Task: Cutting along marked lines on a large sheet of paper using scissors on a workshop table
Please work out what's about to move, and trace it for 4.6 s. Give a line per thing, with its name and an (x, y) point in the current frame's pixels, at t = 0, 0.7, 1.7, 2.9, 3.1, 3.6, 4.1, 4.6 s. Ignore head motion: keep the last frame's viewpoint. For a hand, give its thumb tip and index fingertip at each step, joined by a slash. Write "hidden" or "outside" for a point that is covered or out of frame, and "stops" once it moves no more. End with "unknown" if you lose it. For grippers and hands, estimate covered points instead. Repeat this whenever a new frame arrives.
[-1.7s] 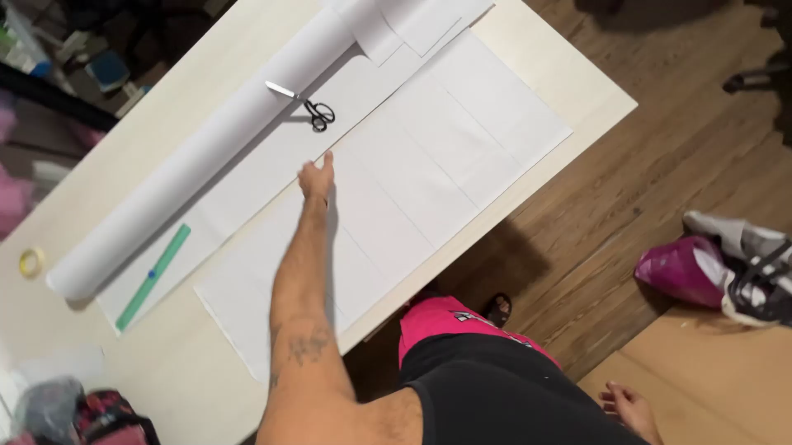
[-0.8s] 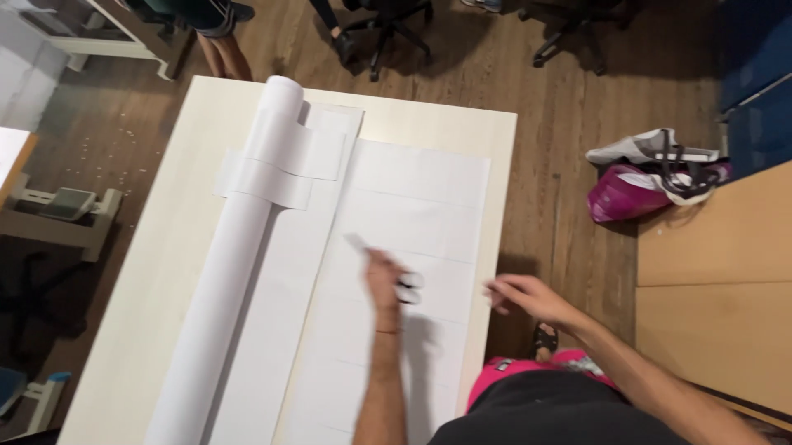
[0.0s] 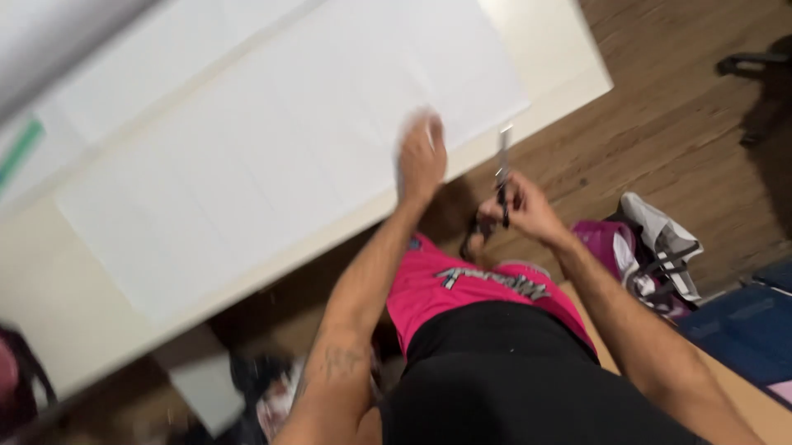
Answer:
black-handled scissors: (502, 180) (500, 184) (490, 180) (486, 169) (487, 170) (484, 167) (483, 167) (480, 162)
large white paper sheet with blue lines: (297, 142) (327, 164) (344, 169) (350, 172) (349, 173) (349, 172) (347, 172) (342, 168)
left hand: (435, 121)/(429, 114) (442, 104)/(409, 92) (439, 103)/(409, 93) (438, 106)/(416, 98) (438, 106)/(416, 99) (437, 106)/(415, 98) (431, 106)/(414, 95) (434, 107)/(410, 92)
right hand: (484, 213)/(491, 181) (493, 210)/(507, 219) (485, 210)/(491, 212) (481, 199)/(488, 202) (483, 201)/(490, 202) (479, 198)/(487, 201) (478, 198)/(486, 202) (476, 192)/(485, 198)

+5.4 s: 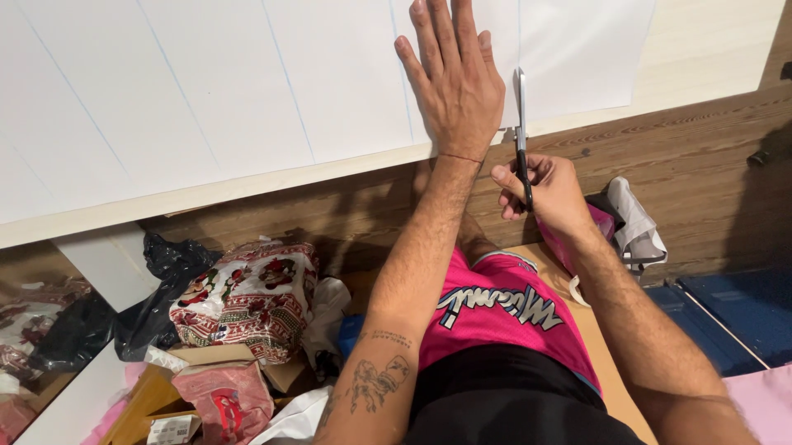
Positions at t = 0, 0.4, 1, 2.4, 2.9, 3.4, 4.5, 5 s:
black-handled scissors: (521, 138) (521, 129) (524, 106) (522, 18) outside outside outside outside
large white paper sheet with blue lines: (309, 78) (308, 75) (302, 58) outside outside outside outside outside
left hand: (486, 35)/outside (486, 34)/outside (485, 31)/outside (493, 33)/outside (507, 32)/outside (523, 44)/outside (535, 31)/outside (537, 29)/outside
right hand: (493, 172)/(500, 182) (491, 161)/(496, 171) (492, 139)/(498, 155) (485, 52)/(497, 81) (488, 13)/(503, 43) outside/(500, 5) outside outside

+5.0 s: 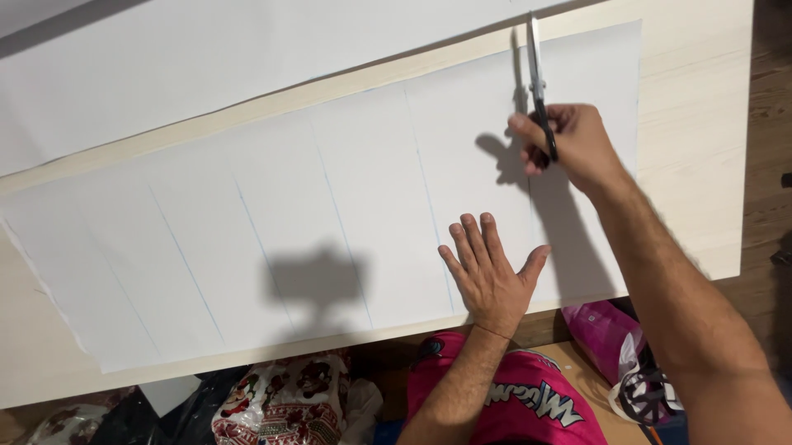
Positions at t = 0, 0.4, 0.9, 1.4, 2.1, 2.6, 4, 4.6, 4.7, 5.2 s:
black-handled scissors: (538, 89) (636, 255) (613, 311) (498, 339) (492, 333) (485, 326) (482, 331) (481, 326) (480, 325) (478, 317)
large white paper sheet with blue lines: (340, 210) (297, 245) (326, 274) (333, 288) (336, 296) (336, 304) (332, 298) (328, 294) (328, 293) (326, 287)
white paper strip: (589, 161) (575, 160) (680, 182) stops
left hand: (548, 247)/(486, 214) (561, 265)/(485, 223) (430, 264)/(389, 250) (439, 253)/(397, 231) (435, 261)/(398, 235) (425, 268)/(402, 248) (453, 262)/(403, 239) stops
right hand: (506, 116)/(526, 138) (587, 266)/(612, 251) (564, 344)/(579, 326) (487, 372)/(483, 364) (469, 361)/(480, 360) (462, 354)/(474, 353) (461, 358)/(476, 369) (460, 351)/(472, 362) (458, 350)/(466, 357) (456, 340)/(468, 357)

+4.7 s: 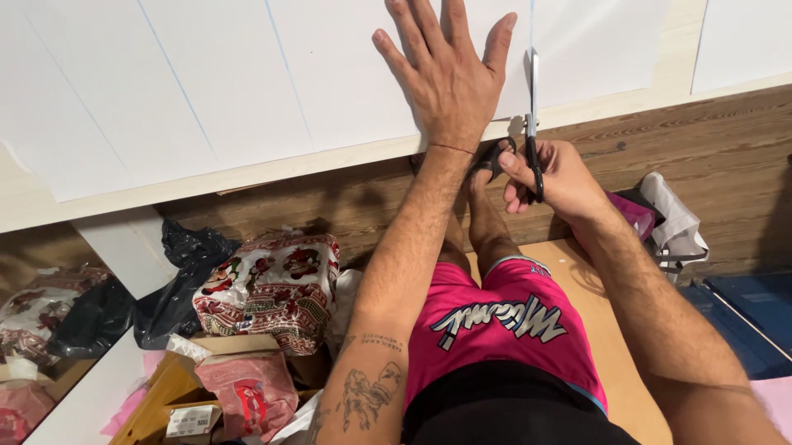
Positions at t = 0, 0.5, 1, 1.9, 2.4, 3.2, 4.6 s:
black-handled scissors: (531, 125) (533, 110) (535, 87) (536, 34) (539, 2) outside outside
large white paper sheet with blue lines: (328, 72) (325, 62) (321, 47) (316, 10) outside outside outside
left hand: (512, 21)/outside (515, 19)/outside (514, 15)/outside (513, 14)/outside (510, 12)/outside (529, 9)/outside (542, 15)/outside
right hand: (498, 158)/(504, 174) (498, 142)/(509, 168) (499, 123)/(505, 145) (494, 74)/(512, 110) (492, 43)/(514, 79) outside/(519, 11) outside

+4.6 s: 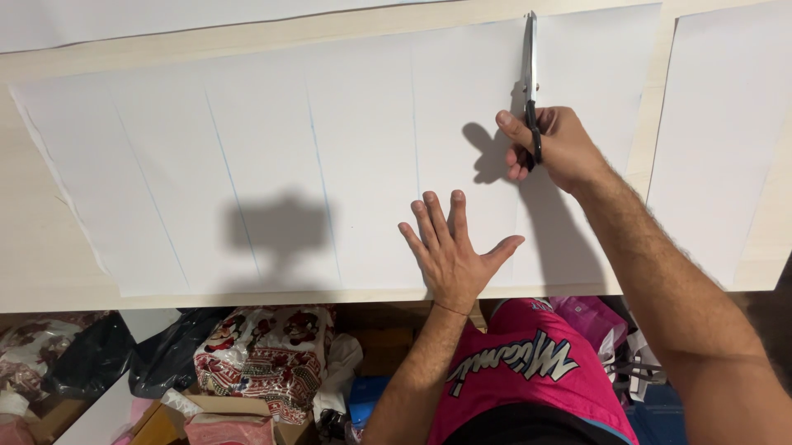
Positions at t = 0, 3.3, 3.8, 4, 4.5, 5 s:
black-handled scissors: (531, 90) (434, 305) (432, 309) (431, 308) (430, 307) (430, 298)
large white paper sheet with blue lines: (353, 163) hidden hidden hidden (306, 253) (305, 252)
right hand: (490, 112)/(510, 145) (413, 327)/(424, 335) (409, 328)/(419, 343) (408, 326)/(416, 341) (407, 322)/(417, 340) (406, 312)/(415, 327)

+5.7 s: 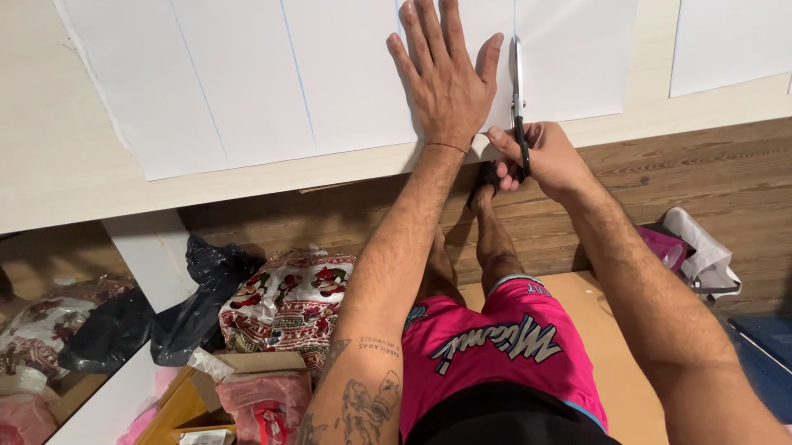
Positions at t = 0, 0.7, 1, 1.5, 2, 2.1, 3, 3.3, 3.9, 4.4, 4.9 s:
black-handled scissors: (519, 106) (519, 61) (520, 36) outside outside outside outside outside (493, 150) (440, 218) (434, 202)
large white paper sheet with blue lines: (359, 74) (356, 50) (358, 25) outside outside outside outside outside (295, 8) (329, 120) (333, 143)
left hand: (501, 38)/outside (500, 33)/outside (500, 34)/outside (494, 34)/outside (502, 33)/outside (510, 39)/outside (526, 36)/outside (526, 34)/outside (343, 48)/(288, 12) (382, 93)/(328, 59) (385, 99)/(330, 70)
right hand: (488, 132)/(502, 160) (488, 87)/(501, 117) (483, 66)/(493, 102) (476, 26)/(494, 62) outside/(494, 14) outside/(492, 6) outside outside (464, 198)/(486, 191) (419, 247)/(420, 252) (411, 230)/(423, 238)

